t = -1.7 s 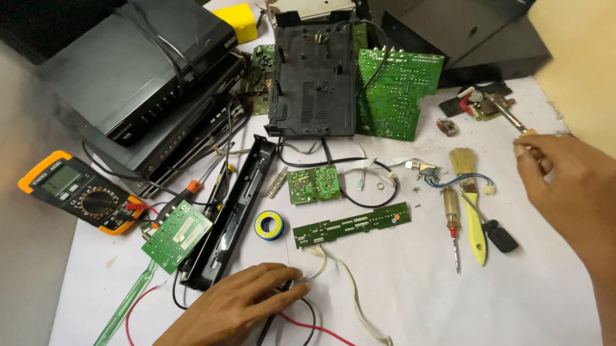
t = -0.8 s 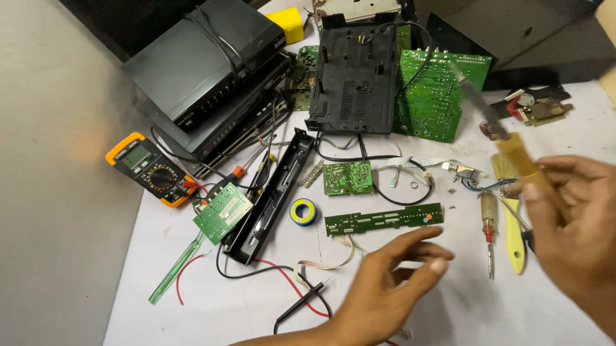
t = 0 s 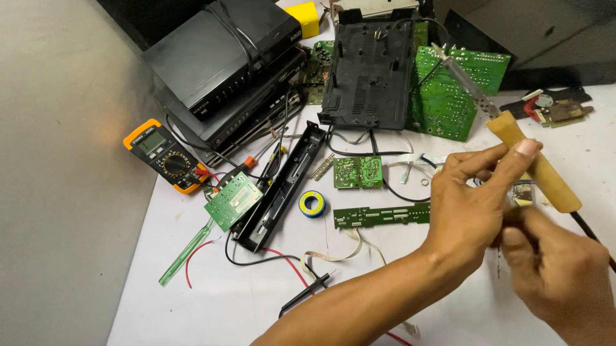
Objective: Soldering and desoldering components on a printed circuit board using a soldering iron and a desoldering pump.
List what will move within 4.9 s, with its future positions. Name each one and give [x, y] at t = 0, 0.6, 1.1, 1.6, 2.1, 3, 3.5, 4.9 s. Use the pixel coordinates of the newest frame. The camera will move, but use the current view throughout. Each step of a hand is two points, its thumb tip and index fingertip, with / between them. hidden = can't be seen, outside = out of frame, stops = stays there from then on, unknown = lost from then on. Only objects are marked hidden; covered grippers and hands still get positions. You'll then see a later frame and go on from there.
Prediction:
soldering iron with wooden handle: [506, 128] [570, 95] [561, 110] [551, 128] [539, 150] [476, 184] [442, 181] [482, 203]
blue and yellow solder spool: [312, 204] [312, 204] [312, 204] [308, 200] [300, 205] hidden hidden [317, 231]
left hand: [529, 145]/[529, 151] [510, 265]/[519, 228] [321, 268]/[317, 262] [310, 213]/[322, 201] [316, 216]/[321, 207] [343, 228]/[344, 225] [344, 227]/[345, 227] [336, 218]/[334, 214]
right hand: [508, 232]/[502, 233] outside/[608, 210] unknown

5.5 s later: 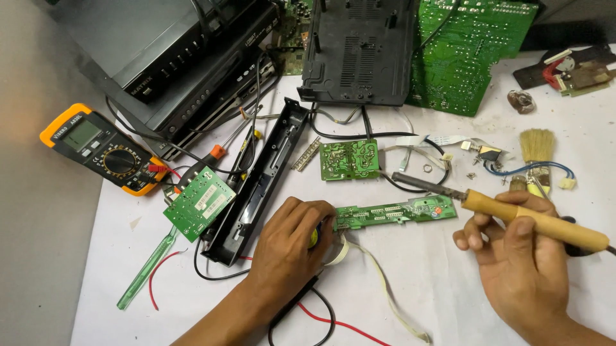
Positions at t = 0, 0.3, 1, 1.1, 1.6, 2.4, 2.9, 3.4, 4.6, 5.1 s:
soldering iron with wooden handle: [478, 203] [515, 173] [511, 210] [500, 216] [477, 205] [473, 222] [471, 222] [481, 209] [548, 184] [546, 183]
blue and yellow solder spool: [314, 236] [312, 239] [313, 237] [314, 235] [320, 235] [320, 235] [320, 235] [320, 234] [350, 305] [350, 305]
translucent green toothbrush: [150, 264] [150, 264] [150, 264] [150, 264] [150, 264] [150, 264] [150, 264] [150, 264] hidden [131, 261]
left hand: [331, 216]/[331, 216] [330, 217]/[332, 217] [331, 219]/[332, 216] [332, 217]/[331, 215] [337, 216]/[337, 214] [340, 216]/[338, 213] [340, 216]/[339, 212] [339, 216]/[338, 212] [216, 203]/[205, 192] [135, 267]/[118, 278]
right hand: [525, 216]/[506, 201] [567, 187]/[545, 174] [559, 210]/[548, 207] [546, 216]/[538, 212] [511, 201]/[509, 204] [503, 217]/[507, 215] [502, 215]/[504, 214] [519, 196]/[518, 213] [586, 182]/[559, 190] [596, 176]/[570, 189]

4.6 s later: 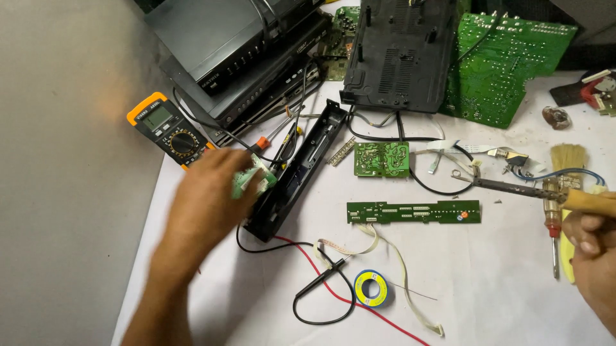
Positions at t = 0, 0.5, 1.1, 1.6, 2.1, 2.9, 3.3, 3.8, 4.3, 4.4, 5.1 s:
soldering iron with wooden handle: [578, 200] [575, 196] [572, 188] [575, 186] [567, 188] [536, 199] [543, 210] [517, 219] [498, 225] [496, 228] [486, 234]
translucent green toothbrush: hidden [181, 231] [423, 195] [420, 181] [409, 170] [394, 168] [400, 169] [375, 170] [392, 172] [373, 172] [361, 167]
left hand: [262, 184]/[254, 174] [183, 237]/[168, 245] [394, 214]/[389, 198] [385, 193]/[389, 184] [398, 187]/[382, 183] [387, 183]/[368, 186] [386, 182]/[371, 183] [370, 184]/[359, 179] [372, 184]/[365, 178] [363, 183]/[351, 188] [355, 183]/[343, 181]
right hand: outside/[590, 207] outside/[600, 204] outside/[610, 201] outside/[614, 200] [615, 182]/[606, 206] [565, 218]/[572, 204] [567, 243]/[575, 226] [532, 256]/[536, 244] [524, 267]/[512, 251] [528, 271]/[509, 255] [509, 268]/[495, 261]

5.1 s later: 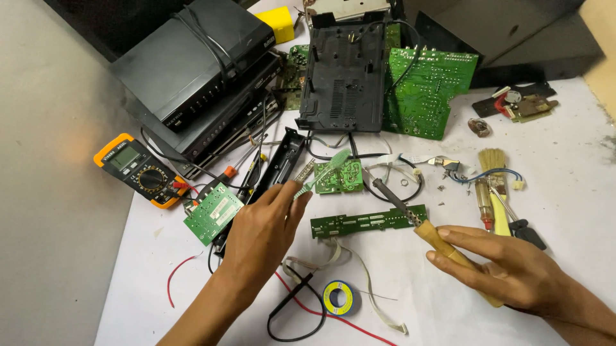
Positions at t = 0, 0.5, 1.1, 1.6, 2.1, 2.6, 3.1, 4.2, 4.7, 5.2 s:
soldering iron with wooden handle: [428, 233] [462, 203] [476, 192] [480, 189] [468, 193] [473, 190] [472, 188] [464, 191] [458, 194] [439, 224]
blue and yellow solder spool: [340, 298] [340, 298] [340, 298] [340, 298] [340, 298] [340, 298] [340, 298] [339, 299] [307, 219] [294, 228]
translucent green toothbrush: [310, 185] [320, 189] [353, 196] [354, 192] [342, 194] [292, 173] [139, 256] [160, 269] stops
left hand: [312, 200]/[301, 199] [319, 202]/[311, 196] [345, 206]/[339, 201] [342, 203]/[339, 195] [339, 203]/[329, 201] [287, 187]/[277, 189] [139, 261]/[124, 273] [345, 298]/[342, 282] [322, 209]/[320, 202] [308, 220]/[303, 210]
right hand: [451, 261]/[436, 255] [488, 223]/[491, 211] [509, 184]/[508, 197] [514, 182]/[503, 190] [495, 205]/[493, 194] [498, 206]/[499, 193] [500, 201]/[500, 187] [490, 202]/[488, 191] [483, 202]/[481, 193] [457, 235]/[463, 219]

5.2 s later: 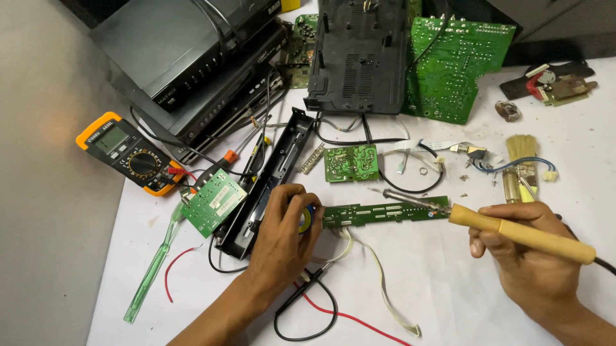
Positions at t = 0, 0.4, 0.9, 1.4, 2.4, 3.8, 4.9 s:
soldering iron with wooden handle: [463, 216] [460, 199] [468, 184] [465, 204] [457, 208] stops
blue and yellow solder spool: [304, 220] [305, 229] [308, 215] [317, 222] stops
left hand: [320, 211]/[315, 201] [321, 219]/[319, 217] [327, 203]/[323, 202] [337, 212]/[332, 206] [334, 215]/[330, 211] stops
right hand: [485, 230]/[489, 212] [493, 201]/[481, 195] [502, 181]/[486, 183] [497, 197]/[488, 198] [488, 201]/[480, 201] stops

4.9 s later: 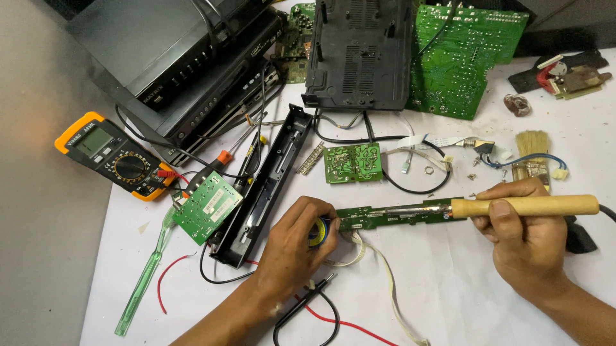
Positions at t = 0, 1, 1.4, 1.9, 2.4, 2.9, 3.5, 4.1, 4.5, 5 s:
soldering iron with wooden handle: [464, 209] [464, 209] [464, 208] [463, 208] [463, 208] [463, 209] [473, 190] [486, 196] [472, 181] [466, 200]
right hand: [496, 202]/[489, 200] [496, 199]/[487, 200] [495, 200]/[488, 200] [495, 199]/[487, 200] [495, 200]/[487, 200] [496, 200]/[486, 199] [511, 189]/[496, 183] [524, 185]/[504, 187] [501, 185]/[496, 177] [498, 193]/[486, 191]

